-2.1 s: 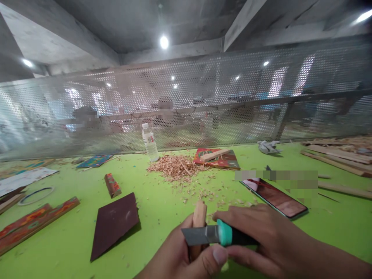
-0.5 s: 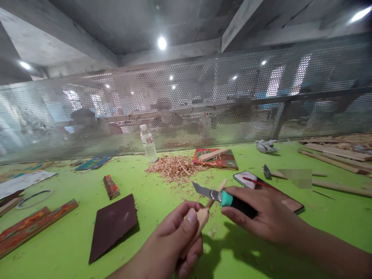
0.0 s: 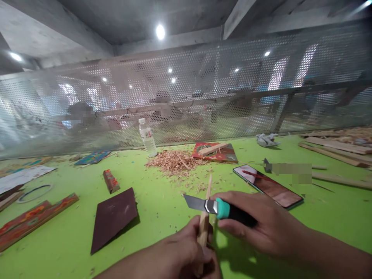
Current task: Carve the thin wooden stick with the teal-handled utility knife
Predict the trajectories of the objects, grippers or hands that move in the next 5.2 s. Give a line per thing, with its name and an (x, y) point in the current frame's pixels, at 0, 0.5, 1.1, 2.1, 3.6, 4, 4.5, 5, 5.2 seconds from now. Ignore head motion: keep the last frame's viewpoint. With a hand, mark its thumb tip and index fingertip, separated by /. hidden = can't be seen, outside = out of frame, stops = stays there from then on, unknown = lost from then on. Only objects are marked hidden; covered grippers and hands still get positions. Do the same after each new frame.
thin carved wooden stick: (205, 218) (197, 213) (196, 214) (198, 207) (193, 200) (194, 199) stops
teal-handled utility knife: (224, 209) (221, 208) (221, 207) (229, 201) (222, 197) (219, 223) (232, 198) (220, 221) (229, 188)
left hand: (219, 273)/(213, 237) (225, 249)/(203, 242) (225, 263)/(201, 240) (179, 193)/(193, 262) (210, 221)/(211, 214) (216, 227)/(216, 239) (221, 228)/(221, 216) (218, 228)/(218, 235) (221, 227)/(219, 216)
right hand: (219, 221)/(214, 211) (214, 219)/(218, 215) (216, 220)/(220, 215) (228, 213)/(221, 202) (220, 206)/(214, 195) (216, 235)/(209, 219) (226, 203)/(216, 188) (216, 230)/(216, 220) (226, 203)/(217, 190)

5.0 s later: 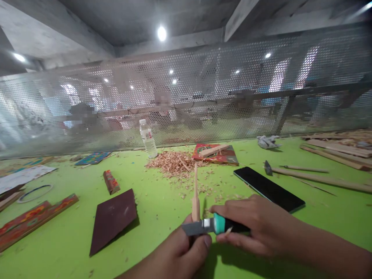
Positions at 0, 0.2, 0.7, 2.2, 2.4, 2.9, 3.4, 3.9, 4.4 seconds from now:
thin carved wooden stick: (196, 203) (196, 203) (196, 202) (194, 203) (192, 200) (203, 220) (181, 170) (187, 197) (184, 224)
teal-handled utility knife: (220, 224) (230, 191) (220, 224) (237, 181) (233, 184) (221, 219) (230, 204) (229, 215) (230, 214)
left hand: (218, 231)/(218, 238) (221, 231)/(219, 219) (216, 234)/(217, 234) (219, 234)/(203, 243) (214, 228)/(204, 241) (221, 239)/outside (182, 186)/(185, 204) (176, 184)/(180, 196) (173, 190)/(179, 205)
right hand: (216, 234)/(216, 223) (226, 206)/(217, 192) (216, 235)/(216, 223) (226, 182)/(220, 192) (224, 185)/(219, 197) (221, 230)/(201, 200) (225, 213)/(213, 203) (228, 225)/(213, 219) (229, 224)/(215, 217)

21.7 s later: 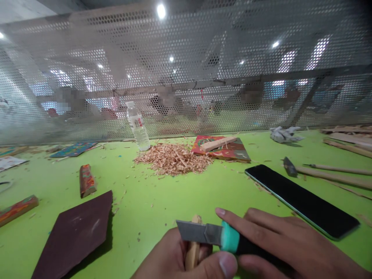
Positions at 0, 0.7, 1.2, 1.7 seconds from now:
teal-handled utility knife: (231, 239) (235, 227) (243, 217) (244, 212)
right hand: (249, 261)/(218, 218) (244, 245)/(219, 206) (249, 233)/(222, 197) (252, 234)/(223, 195)

